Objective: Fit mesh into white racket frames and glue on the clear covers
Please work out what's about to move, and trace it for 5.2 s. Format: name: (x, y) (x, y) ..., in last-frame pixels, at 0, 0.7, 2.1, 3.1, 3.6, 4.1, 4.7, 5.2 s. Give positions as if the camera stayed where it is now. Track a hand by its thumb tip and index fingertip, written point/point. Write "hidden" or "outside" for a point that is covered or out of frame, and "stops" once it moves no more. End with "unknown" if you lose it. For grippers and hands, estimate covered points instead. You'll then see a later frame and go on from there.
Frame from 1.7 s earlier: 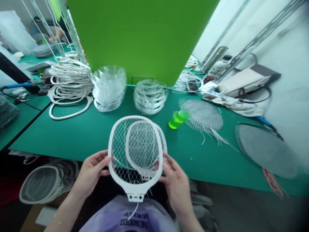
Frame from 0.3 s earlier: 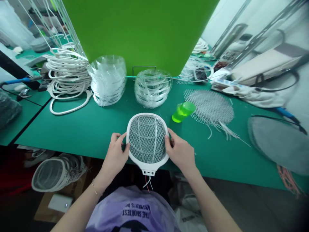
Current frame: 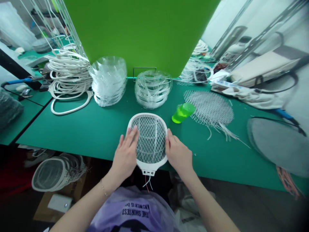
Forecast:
green glue bottle: (183, 113) (183, 113) (183, 113) (192, 150) (172, 151) (173, 118) (137, 103) (118, 118)
left hand: (136, 145)/(138, 131) (150, 154)/(147, 136) (152, 131)/(150, 114) (154, 150)/(155, 133) (159, 157)/(154, 133) (165, 169)/(156, 133) (157, 165)/(156, 132) (160, 157)/(155, 133)
right hand: (167, 138)/(168, 130) (155, 130)/(161, 113) (154, 131)/(159, 116) (174, 144)/(186, 140) (168, 143)/(175, 140) (166, 113)/(174, 109) (132, 103)/(135, 96) (115, 123)/(115, 116)

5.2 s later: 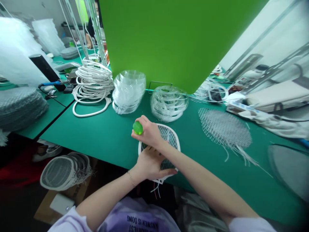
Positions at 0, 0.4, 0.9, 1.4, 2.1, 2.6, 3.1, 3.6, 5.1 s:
white racket frame with mesh: (160, 148) (160, 148) (160, 148) (160, 148) (160, 148) (160, 148) (160, 148) (160, 148) (160, 156)
green glue bottle: (138, 128) (161, 137) (175, 179) (148, 161) (186, 170) (192, 149) (187, 122) (184, 126) (197, 112)
left hand: (178, 174)/(172, 147) (166, 157)/(172, 146) (162, 145)/(163, 132) (159, 142)/(162, 132) (162, 145)/(163, 132) unknown
right hand: (134, 132)/(135, 125) (152, 136)/(157, 130) (159, 169)/(164, 166) (139, 160)/(141, 155) (177, 162)/(186, 160) (188, 142)/(198, 140) (181, 121)/(188, 117) (182, 123)/(188, 119) (178, 143)/(178, 142)

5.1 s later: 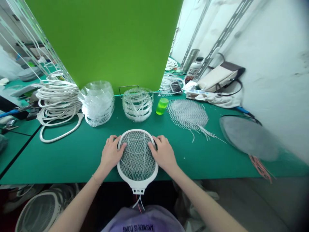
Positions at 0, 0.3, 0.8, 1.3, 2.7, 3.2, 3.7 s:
white racket frame with mesh: (138, 158) (132, 187) outside outside outside outside outside
left hand: (124, 142)/(122, 138) (109, 174)/(110, 166) outside/(128, 230) outside outside outside outside
right hand: (150, 140)/(152, 139) (151, 170)/(150, 170) outside/(141, 230) unknown

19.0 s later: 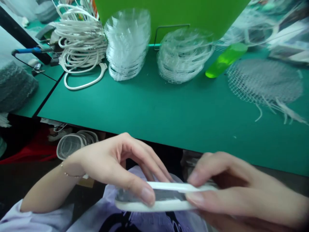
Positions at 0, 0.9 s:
white racket frame with mesh: (164, 197) (154, 191)
left hand: (160, 211)/(175, 190) (141, 183)/(156, 194)
right hand: (185, 190)/(187, 192) (181, 185)/(172, 189)

